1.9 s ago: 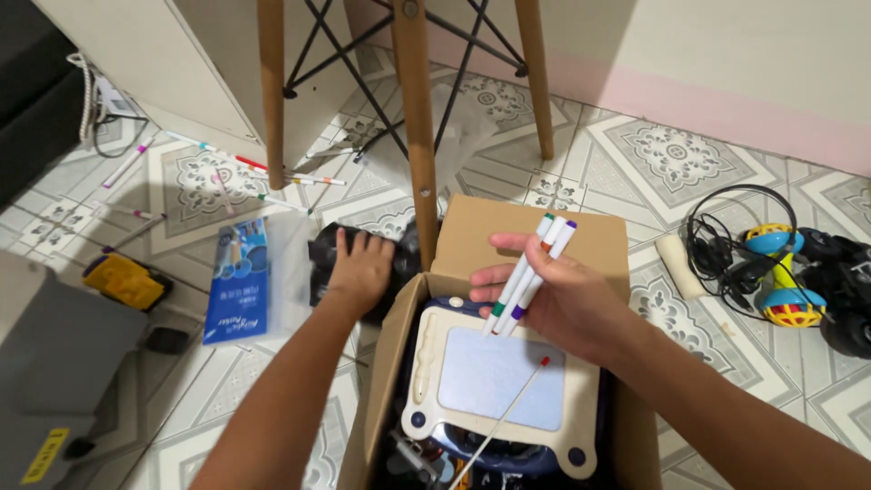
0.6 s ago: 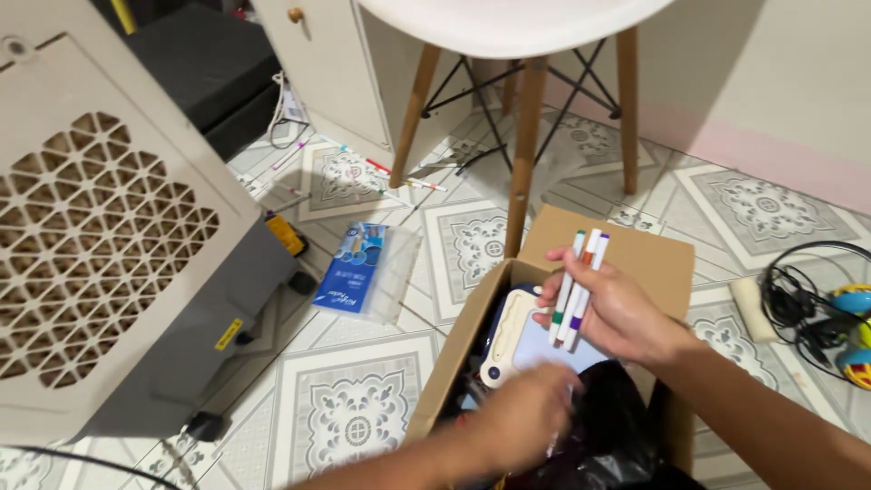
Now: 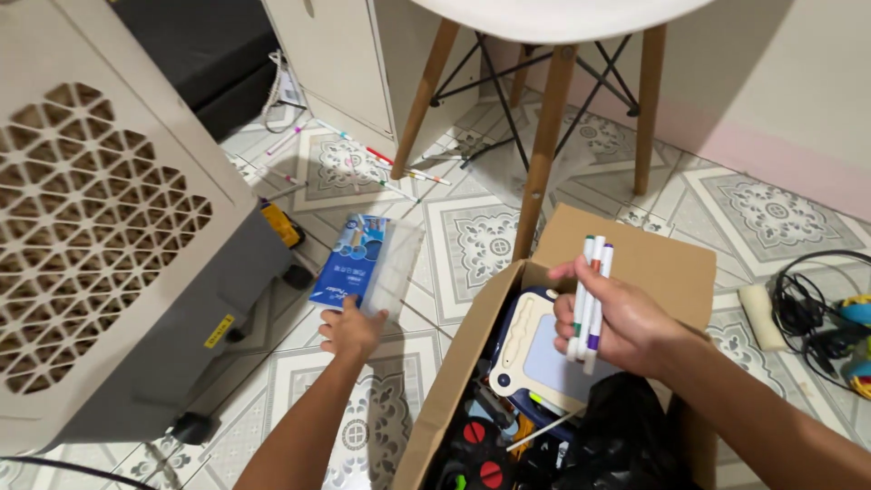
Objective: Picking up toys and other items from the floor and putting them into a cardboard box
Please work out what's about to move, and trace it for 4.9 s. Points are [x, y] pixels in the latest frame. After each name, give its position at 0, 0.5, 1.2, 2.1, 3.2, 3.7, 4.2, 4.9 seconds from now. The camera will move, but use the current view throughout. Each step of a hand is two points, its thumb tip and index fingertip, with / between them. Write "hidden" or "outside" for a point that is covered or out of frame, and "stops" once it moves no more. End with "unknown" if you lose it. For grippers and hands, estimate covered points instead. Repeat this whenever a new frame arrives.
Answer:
blue and clear plastic marker case: [365, 264] [364, 239] [539, 282] [552, 333] [709, 322] stops
cardboard box: [572, 374] [572, 374] [572, 374] [572, 374] [572, 374] [584, 355] [620, 322] [620, 329]
cream lint roll: [761, 317] [761, 317] [761, 317] [761, 317] [761, 317] [756, 311] [752, 305] [786, 241]
left hand: [385, 311]/[356, 301] [394, 255]/[382, 246] [573, 377]/[590, 381] [634, 456]/[659, 470] [528, 292]/[486, 253] [507, 277]/[482, 289] [548, 242]/[522, 263] [542, 235]/[524, 249]
right hand: [579, 260]/[551, 277] [569, 277]/[553, 292] [641, 316]/[623, 315] [561, 321]/[566, 328] [643, 318]/[639, 276] [737, 287]/[748, 257] [751, 334]/[744, 318] [788, 251]/[804, 257]

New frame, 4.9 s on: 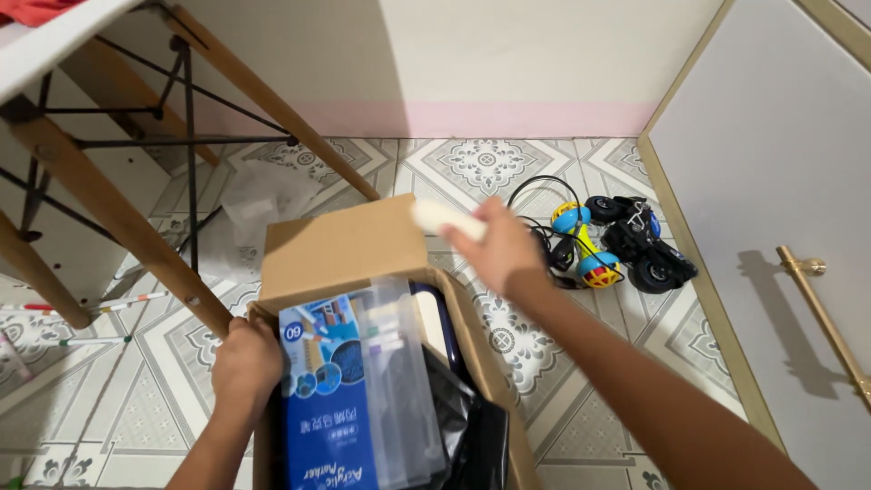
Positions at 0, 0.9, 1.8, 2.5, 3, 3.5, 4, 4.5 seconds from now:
cardboard box: [381, 367] [383, 363] [395, 375] [380, 382] [380, 377] [386, 402] [390, 398] [397, 371]
cream lint roll: [446, 220] [442, 323] stops
black headset with cable: [550, 234] [533, 236] [524, 130] [358, 436] [351, 478] outside stops
blue and yellow dumbbell rattle: [585, 244] [585, 244] [585, 244] [585, 244] [585, 244] [570, 248] [575, 267] [571, 270]
left hand: [255, 319]/[254, 338] [260, 315]/[255, 329] [266, 311]/[260, 326] [263, 302]/[262, 334] [261, 305]/[258, 337] [255, 314]/[244, 343] [255, 311]/[245, 340] [272, 304]/[244, 297]
right hand: [447, 232]/[469, 225] [520, 282]/[537, 258] [498, 185]/[506, 108] outside/[364, 464] outside [556, 273]/[564, 265] [563, 306]/[572, 293] [545, 304]/[557, 285]

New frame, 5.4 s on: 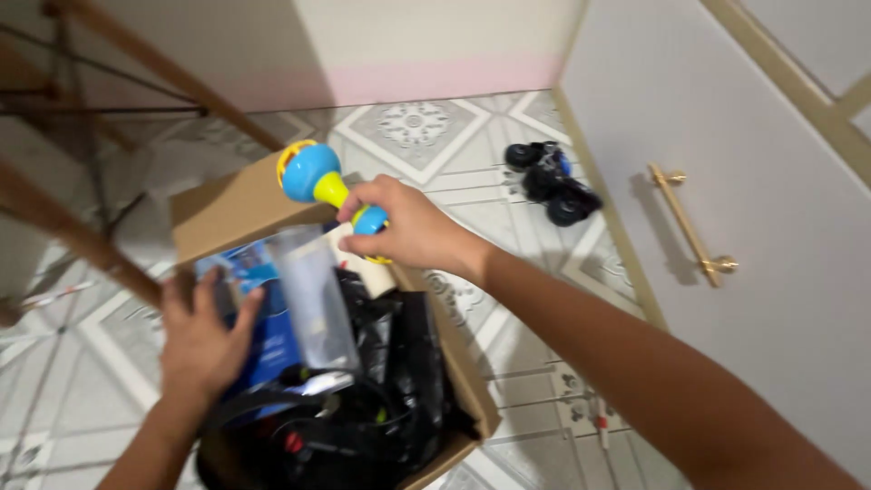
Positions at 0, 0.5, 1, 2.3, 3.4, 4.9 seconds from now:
cardboard box: [327, 333] [327, 333] [327, 333] [326, 320] [320, 331] [330, 354]
blue and yellow dumbbell rattle: [335, 193] [278, 292] [316, 356] stops
black and blue toy motorcycle: [551, 182] [551, 182] [551, 182] [539, 194] [286, 280] [312, 270]
white marker with red band: [602, 419] [602, 419] [602, 419] [602, 419] hidden [592, 398]
left hand: [258, 290]/[216, 270] [252, 312]/[215, 245] [211, 280]/[175, 264] [196, 299]/[187, 296] [234, 286]/[189, 261] [210, 271]/[196, 286]
right hand: [345, 246]/[344, 223] [310, 342]/[304, 317] [326, 326]/[323, 308] [521, 232]/[555, 198] [341, 312]/[274, 234] [578, 365]/[580, 355]

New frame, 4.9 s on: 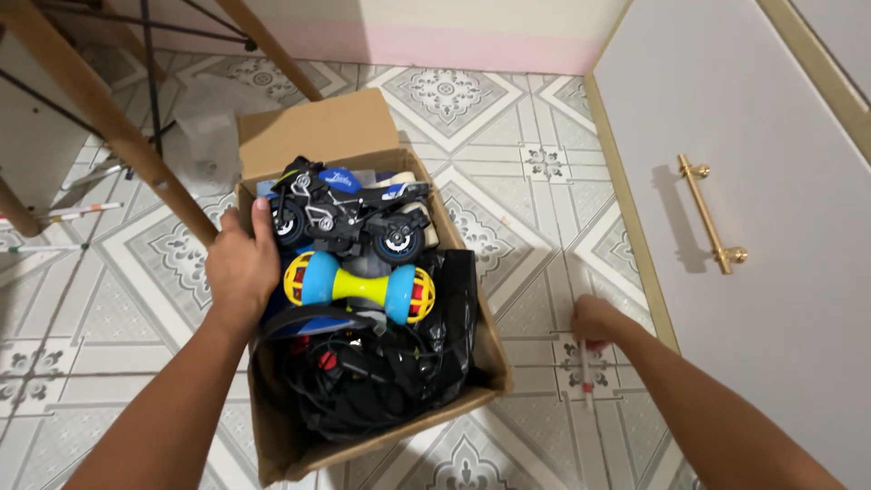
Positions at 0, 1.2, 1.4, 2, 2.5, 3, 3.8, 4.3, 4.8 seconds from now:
cardboard box: [361, 293] [374, 289] [381, 289] [384, 286] [392, 276] [344, 257] [382, 249] [402, 246] [285, 366]
white marker with red band: [585, 370] [358, 253] hidden hidden hidden [251, 344] stops
left hand: [260, 197]/[237, 213] [253, 201]/[245, 218] [247, 208]/[250, 230] [308, 301]/[289, 305] [297, 320]/[292, 317] outside outside outside [17, 398]/outside
right hand: [574, 341]/[577, 332] [313, 230]/[289, 201] [318, 255]/[289, 233] [349, 273]/[325, 271] [328, 278]/[300, 271] [280, 322]/[281, 307] [342, 280]/[340, 281] [400, 355]/[387, 338] outside

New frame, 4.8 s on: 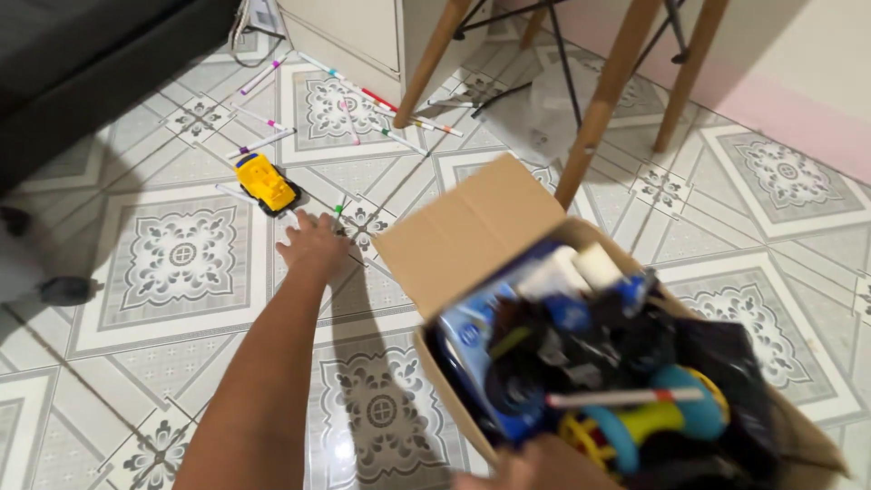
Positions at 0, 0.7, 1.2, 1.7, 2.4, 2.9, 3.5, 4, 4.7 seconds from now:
cardboard box: [599, 354] [481, 228] [443, 196] [290, 243] [206, 299] [206, 299] [206, 299] [217, 291] [219, 293]
white marker with green band: [338, 211] [312, 221] [279, 268] [146, 124] [63, 233] outside [99, 192] [109, 255] [109, 255]
white marker with orange band: hidden hidden hidden hidden [51, 235] [111, 236] hidden hidden hidden
yellow toy truck: [267, 184] [267, 184] [267, 184] [267, 184] [267, 184] [267, 184] [267, 184] [267, 184] [216, 180]
left hand: [346, 239]/[323, 215] [303, 236]/[306, 231] [282, 286]/[281, 289] [172, 167]/[128, 132] [134, 273]/[155, 245] outside/[48, 245] [97, 256]/[83, 236] [70, 247]/[92, 270] [45, 240]/[101, 265]
right hand: outside/[466, 485] [373, 298]/[346, 292] [304, 275]/[343, 310] [166, 351]/[232, 364] [85, 216]/[85, 232] [162, 191]/[154, 203] [134, 162]/[117, 163] [191, 167]/[180, 155] [235, 189]/[230, 182]

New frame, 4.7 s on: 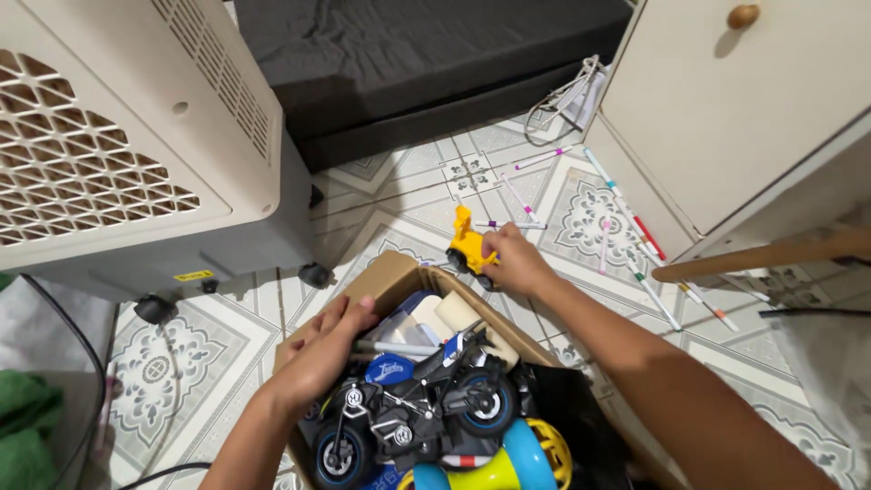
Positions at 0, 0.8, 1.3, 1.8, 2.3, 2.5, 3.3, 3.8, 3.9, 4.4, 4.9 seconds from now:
cardboard box: [442, 395] [459, 418] [459, 415] [458, 402] [431, 384] [421, 375] [453, 393] [464, 424] [467, 428] [459, 422] [450, 426]
yellow toy truck: [472, 249] [465, 346] [474, 449] [477, 395] stops
pair of white markers with purple and pink bands: [519, 214] [519, 214] [519, 214] [519, 214] [519, 214] [519, 214] [507, 255] [454, 247] [433, 260] [327, 280] [361, 306]
left hand: [367, 299]/[374, 309] [326, 280]/[332, 322] [332, 301]/[335, 319] [350, 308]/[348, 334] [346, 321]/[356, 315] [339, 314]/[350, 313] [354, 311]/[358, 317] [356, 316]/[359, 319] [353, 317]/[357, 318] [306, 306]/[303, 333] [267, 321]/[262, 302]
right hand: [485, 271]/[485, 263] [510, 374]/[478, 343] [505, 464]/[476, 438] [472, 273]/[471, 276] [515, 244]/[515, 229] [509, 243]/[510, 213] [514, 280]/[523, 276] [498, 250]/[485, 261] [467, 265]/[469, 272] [346, 278]/[350, 281] [365, 273]/[359, 276]

